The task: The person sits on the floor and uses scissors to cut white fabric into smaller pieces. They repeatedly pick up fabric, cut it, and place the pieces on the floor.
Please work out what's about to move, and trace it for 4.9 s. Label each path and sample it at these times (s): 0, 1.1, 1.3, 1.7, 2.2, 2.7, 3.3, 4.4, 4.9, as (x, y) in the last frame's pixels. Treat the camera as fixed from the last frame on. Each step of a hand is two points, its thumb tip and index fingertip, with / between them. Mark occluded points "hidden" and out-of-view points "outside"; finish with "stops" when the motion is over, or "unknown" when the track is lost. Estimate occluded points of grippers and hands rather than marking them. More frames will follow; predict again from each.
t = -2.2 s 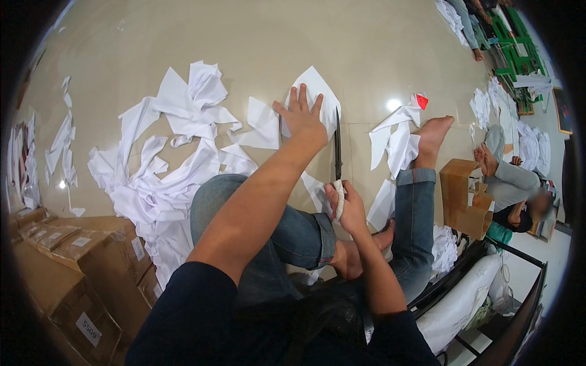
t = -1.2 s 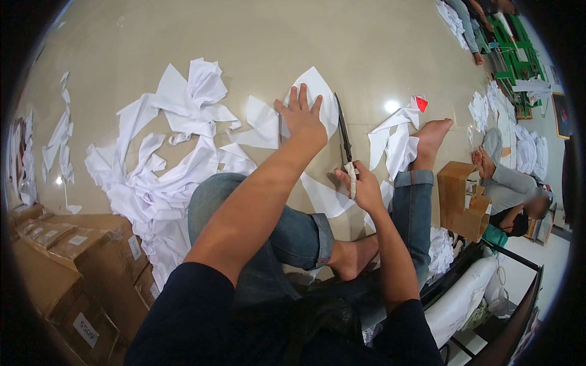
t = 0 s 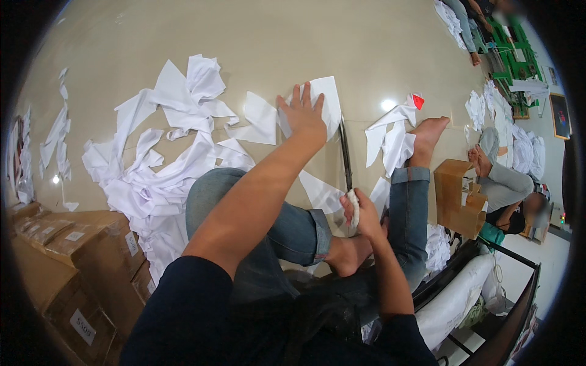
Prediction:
large scissors with white-wrapped handles: (348, 176) (338, 156) (339, 156) (342, 164) (336, 173) (334, 157) (340, 152) (356, 135) (359, 130)
right hand: (339, 197)/(344, 200) (323, 175)/(337, 179) (324, 176)/(334, 181) (328, 181)/(332, 186) (322, 194)/(328, 196) (318, 173)/(324, 180) (328, 168)/(331, 174) (353, 155)/(357, 158) (357, 153)/(363, 153)

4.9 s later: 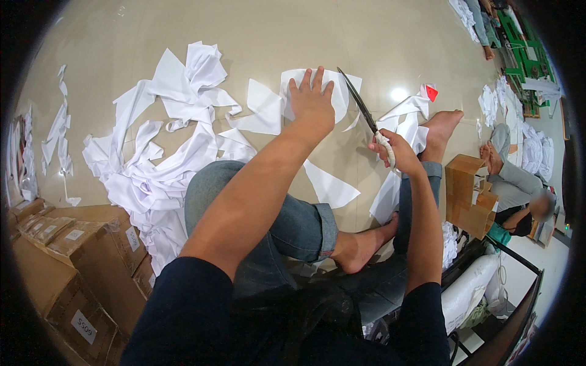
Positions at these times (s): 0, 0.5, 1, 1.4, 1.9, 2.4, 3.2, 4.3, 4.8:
large scissors with white-wrapped handles: (370, 121) (376, 179) (344, 168) (341, 158) (346, 159) (349, 152) (345, 173) (354, 147) (360, 135)
left hand: (322, 114)/(329, 80) (315, 104)/(327, 78) (318, 101)/(325, 73) (321, 105)/(321, 74) (318, 104)/(321, 74) (320, 105)/(321, 74) (319, 107)/(326, 74) (322, 127)/(331, 78) (320, 126)/(331, 82)
right hand: (368, 145)/(374, 145) (366, 198)/(367, 201) (331, 188)/(333, 192) (324, 174)/(328, 180) (331, 178)/(334, 184) (334, 170)/(338, 176) (334, 193)/(338, 198) (342, 167)/(347, 172) (351, 159)/(358, 162)

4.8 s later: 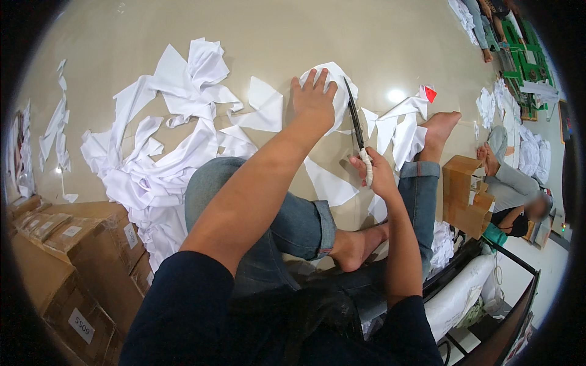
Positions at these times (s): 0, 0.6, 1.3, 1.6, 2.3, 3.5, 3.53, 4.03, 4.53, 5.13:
large scissors with white-wrapped handles: (359, 135) (365, 126) (371, 116) (371, 114) (392, 160) (413, 208) (414, 209) (434, 208) (422, 214) (395, 209)
rounded white fabric piece: (325, 95) (325, 95) (325, 95) (325, 95) (328, 87) (386, 116) (387, 119) (432, 149) (300, 113) hidden
long white fabric scrap: (408, 140) (408, 140) (408, 140) (408, 140) (408, 140) (408, 140) (408, 140) (390, 166) (320, 134) hidden
left hand: (319, 125)/(331, 82) (319, 111)/(334, 89) (320, 111)/(335, 90) (320, 112)/(335, 91) (318, 109)/(327, 74) (369, 118)/(366, 80) (375, 117)/(371, 79) (399, 158)/(410, 121) (266, 129)/(291, 101) (199, 190)/(187, 173)
right hand: (350, 158)/(356, 161) (361, 150)/(367, 151) (370, 144)/(374, 131) (370, 144)/(378, 128) (382, 173)/(381, 178) (404, 213)/(390, 210) (406, 214)/(391, 212) (429, 213)/(415, 212) (413, 218)/(400, 216) (384, 203)/(376, 205)

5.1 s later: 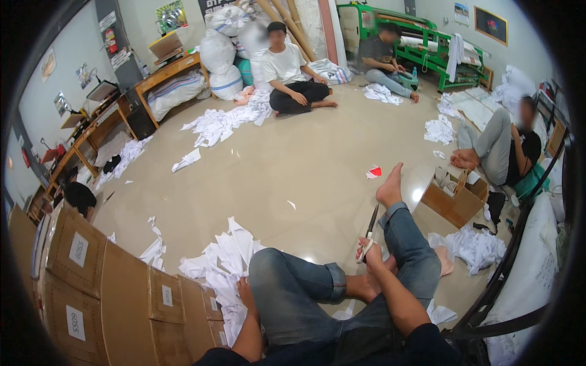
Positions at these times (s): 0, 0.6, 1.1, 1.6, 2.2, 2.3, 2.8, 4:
large scissors with white-wrapped handles: (368, 235) (359, 244) (338, 265) (339, 259) (339, 268) stops
rounded white fabric piece: hidden hidden hidden (295, 212) (358, 239) (358, 236) (356, 239) (346, 221)
long white fabric scrap: hidden hidden hidden hidden (370, 226) (366, 222) (365, 226) (346, 228)
left hand: (260, 284)/(251, 277) (254, 291)/(257, 294) (248, 296)/(242, 294) (289, 207)/(289, 207) (356, 235)/(359, 229) (357, 234)/(361, 230) (353, 236)/(354, 228) (346, 219)/(342, 212)
right hand: (361, 238)/(360, 243) (352, 252)/(353, 256) (330, 273)/(329, 277) (331, 271)/(333, 277) (356, 251)/(359, 246) (359, 251)/(363, 246) (355, 250)/(356, 249) (350, 252)/(350, 243)

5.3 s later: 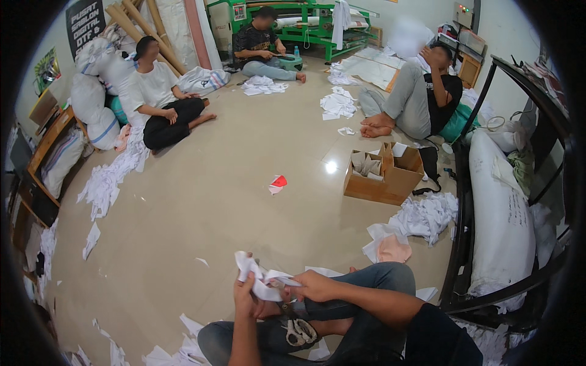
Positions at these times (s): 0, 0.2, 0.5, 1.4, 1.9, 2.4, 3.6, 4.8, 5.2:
rounded white fabric piece: (249, 270) (227, 272) (184, 288) (198, 294) stops
long white fabric scrap: (275, 282) (260, 277) (263, 259) (286, 257) (282, 268) (291, 279) (286, 287) (232, 266) (274, 264)
left hand: (254, 274)/(252, 259) (227, 268)/(231, 264) (173, 281)/(176, 277) (258, 280)/(258, 277) (262, 275)/(261, 267) (284, 276)/(290, 274) (293, 292)/(295, 292) (249, 271)/(252, 267) (287, 271)/(291, 282)
right hand: (286, 292)/(288, 289) (288, 273)/(290, 289) (305, 247)/(297, 265) (320, 240)/(315, 262) (301, 255)/(281, 274) (306, 256)/(300, 277) (293, 279)/(293, 296) (287, 271)/(282, 284) (294, 264)/(292, 284)

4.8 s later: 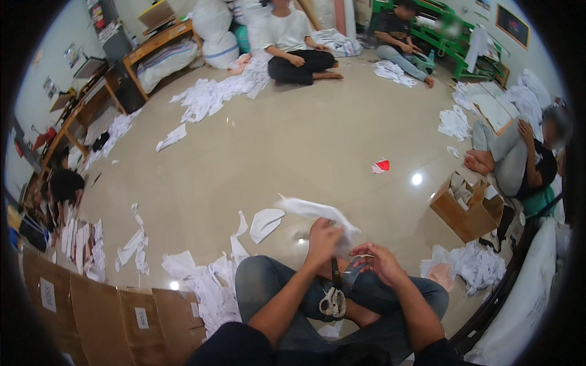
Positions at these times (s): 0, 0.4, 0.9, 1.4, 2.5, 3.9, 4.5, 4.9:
long white fabric scrap: (320, 213) (356, 232) (348, 226) stops
left hand: (340, 224)/(341, 223) (368, 243)/(363, 255) (368, 244)/(364, 244) (364, 242)/(354, 244) (363, 243)/(360, 238) (368, 245)/(359, 241) (365, 245)/(365, 247) (359, 235)/(355, 238)
right hand: (372, 242)/(359, 251) (381, 240)/(367, 256) (390, 232)/(369, 253) (390, 233)/(363, 251) (385, 240)/(365, 252) (368, 256)/(361, 259) (369, 258)/(364, 252) (360, 267)/(361, 243)

